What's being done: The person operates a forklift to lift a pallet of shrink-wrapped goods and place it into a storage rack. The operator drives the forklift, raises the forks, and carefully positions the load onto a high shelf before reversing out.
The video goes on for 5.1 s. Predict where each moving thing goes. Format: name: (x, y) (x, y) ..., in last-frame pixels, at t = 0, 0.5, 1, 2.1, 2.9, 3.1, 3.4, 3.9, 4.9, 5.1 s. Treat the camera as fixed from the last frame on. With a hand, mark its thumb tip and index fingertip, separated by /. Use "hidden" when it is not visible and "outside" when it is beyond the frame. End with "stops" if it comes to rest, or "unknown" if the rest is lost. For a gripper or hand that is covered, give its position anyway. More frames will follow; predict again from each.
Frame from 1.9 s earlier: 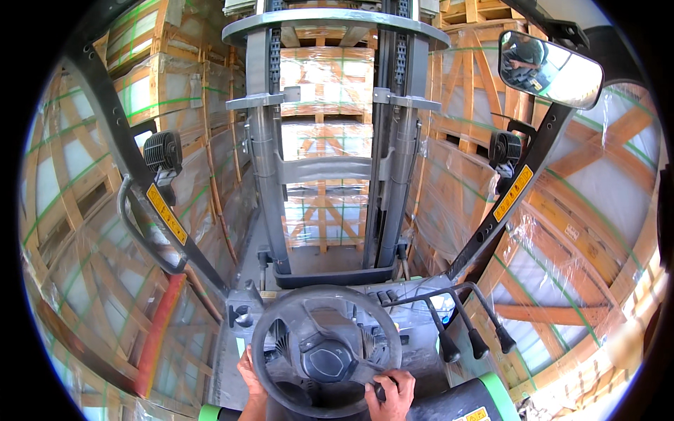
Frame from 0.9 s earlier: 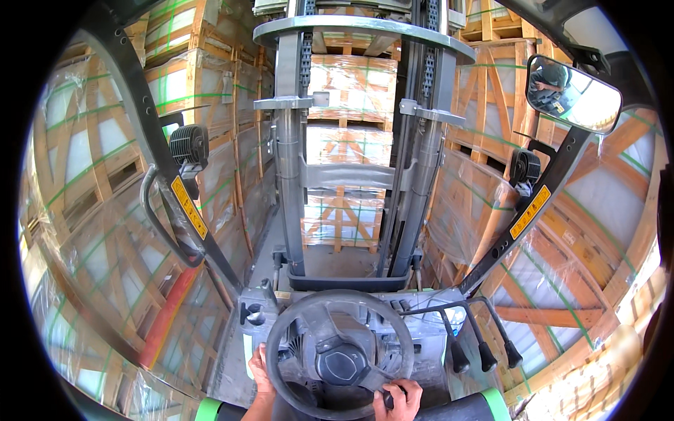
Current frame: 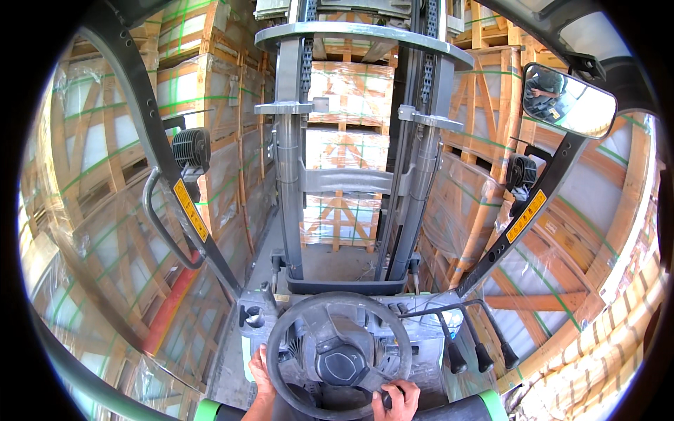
green and black forklift: (345, 295) (341, 313) (338, 339) outside outside outside outside outside hidden hidden
black steering wheel: (340, 361) (337, 381) (334, 407) outside outside outside hidden outside stops
black hydraulic control lever: (456, 358) (456, 358) (456, 358) (456, 358) (456, 358) (456, 358) (456, 358) (456, 358) (520, 411) (526, 413)
left hand: (260, 346)/(272, 358) (255, 360)/(268, 372) (251, 380)/(264, 392) outside outside outside outside outside unknown
right hand: (376, 394)/(387, 387) (374, 414)/(385, 408) outside outside unknown

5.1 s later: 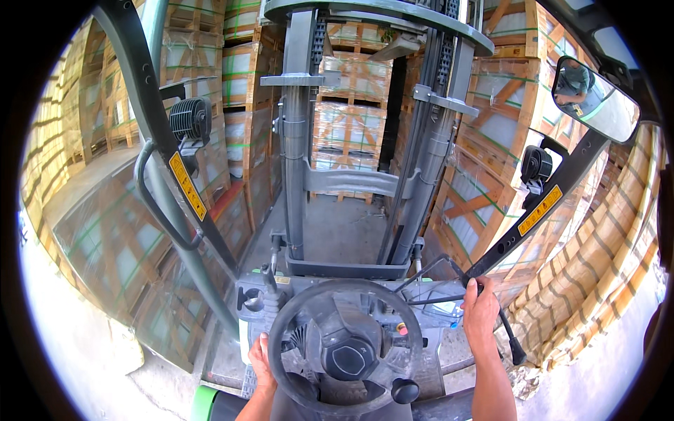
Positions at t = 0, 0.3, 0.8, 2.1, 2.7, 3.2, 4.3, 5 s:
green and black forklift: (348, 281) (348, 295) (357, 325) (364, 387) (357, 396) (356, 414) outside outside
black hydraulic control lever: (476, 288) (482, 300) (494, 322) (505, 372) (504, 387) (514, 400) outside outside
left hand: (261, 334)/(272, 350) (262, 349)/(272, 365) (270, 377)/(279, 386) outside outside outside outside outside
right hand: (473, 283)/(478, 281) (479, 297)/(483, 295) (493, 322)/(497, 320) (502, 375)/(507, 372) (500, 389)/(506, 384) (514, 400)/(517, 393) outside outside

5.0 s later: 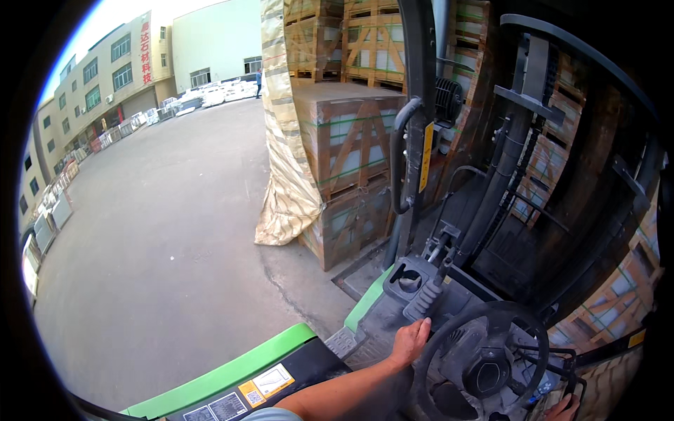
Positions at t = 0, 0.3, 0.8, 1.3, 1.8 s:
green and black forklift: (490, 300) (496, 302) (500, 304) (501, 305) (511, 306)
black hydraulic control lever: (569, 400) (568, 393) (575, 388) (542, 420) (542, 420)
black hydraulic control lever: outside outside outside outside (587, 396)
left hand: (428, 320)/(424, 329) (418, 315)/(417, 326) (418, 317)/(415, 329) (412, 313)/(408, 328) (411, 313)/(406, 325)
right hand: (564, 393)/(574, 395) (571, 387)/(571, 389) (577, 381)/(577, 384) outside (591, 392)/(588, 394)

